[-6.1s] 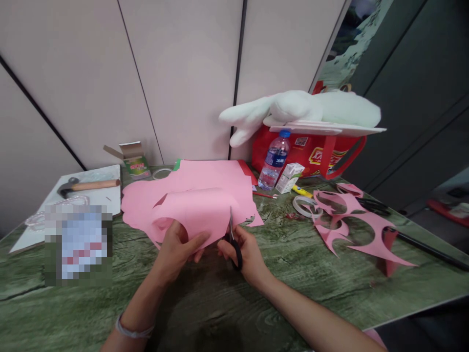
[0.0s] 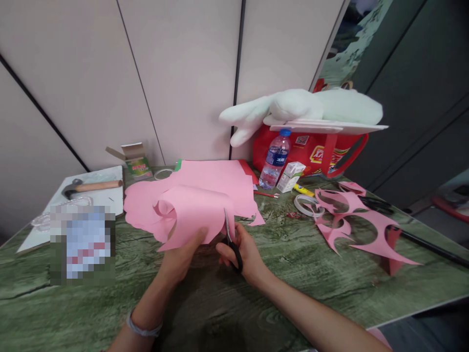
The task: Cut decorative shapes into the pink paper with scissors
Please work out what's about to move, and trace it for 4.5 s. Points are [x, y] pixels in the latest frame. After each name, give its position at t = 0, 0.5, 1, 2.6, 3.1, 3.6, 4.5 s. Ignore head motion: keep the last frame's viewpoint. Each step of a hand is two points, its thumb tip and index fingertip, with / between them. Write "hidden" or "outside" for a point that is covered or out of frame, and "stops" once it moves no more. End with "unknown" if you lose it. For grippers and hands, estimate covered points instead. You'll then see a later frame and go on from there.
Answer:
right hand: [214, 244]/[224, 231] [213, 245]/[222, 231] [208, 253]/[217, 234] [212, 250]/[221, 226] stops

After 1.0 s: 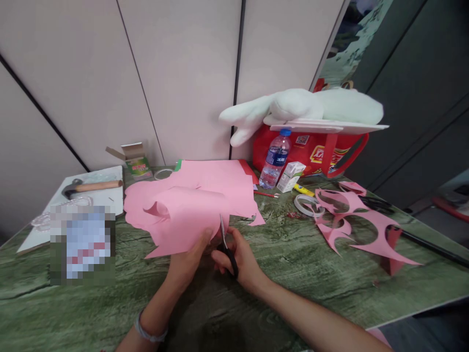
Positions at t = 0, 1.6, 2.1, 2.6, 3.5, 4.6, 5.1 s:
pink paper sheet: hidden [194, 218] [193, 217] hidden hidden [200, 212] [202, 211]
right hand: [208, 253]/[216, 234] [212, 250]/[221, 226] stops

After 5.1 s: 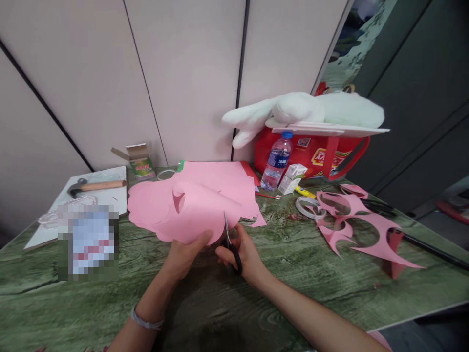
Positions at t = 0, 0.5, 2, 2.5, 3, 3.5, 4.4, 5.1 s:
right hand: [212, 250]/[223, 227] [212, 253]/[224, 227] [213, 249]/[223, 227] [211, 249]/[223, 227] [211, 253]/[222, 230] [212, 255]/[221, 245] [212, 254]/[221, 250] [212, 251]/[217, 250]

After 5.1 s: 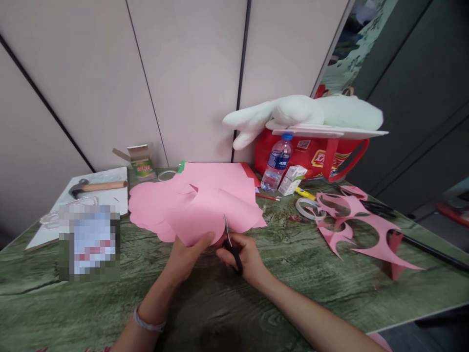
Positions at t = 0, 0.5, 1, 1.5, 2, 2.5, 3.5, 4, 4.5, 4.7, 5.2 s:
left hand: [210, 233]/[205, 222] [210, 231]/[208, 223] [212, 230]/[207, 223] [212, 233]/[208, 222] [213, 237]/[210, 230] [212, 237]/[209, 239] [211, 237]/[208, 246] [211, 235]/[207, 241] [210, 234]/[205, 242] [209, 234]/[204, 245] [208, 231]/[207, 236]

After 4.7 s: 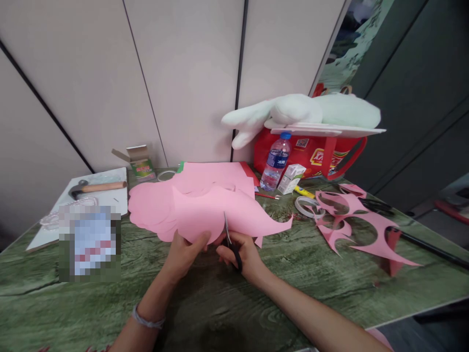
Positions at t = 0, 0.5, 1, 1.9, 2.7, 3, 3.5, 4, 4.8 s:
left hand: [208, 233]/[204, 244] [207, 230]/[206, 235] [216, 235]/[214, 227] [215, 234]/[212, 224] [215, 234]/[212, 225] [215, 234]/[213, 226] [213, 232]/[211, 233] [211, 232]/[207, 235] [217, 234]/[215, 242]

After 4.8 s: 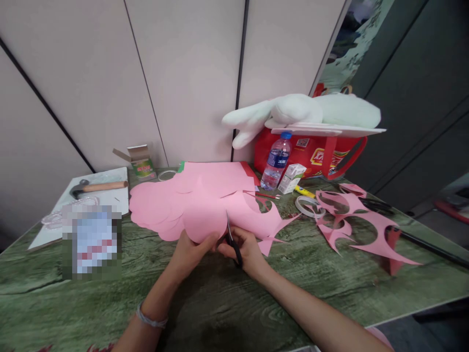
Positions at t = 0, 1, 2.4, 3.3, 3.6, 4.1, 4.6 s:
left hand: [218, 233]/[216, 241] [214, 231]/[210, 247] stops

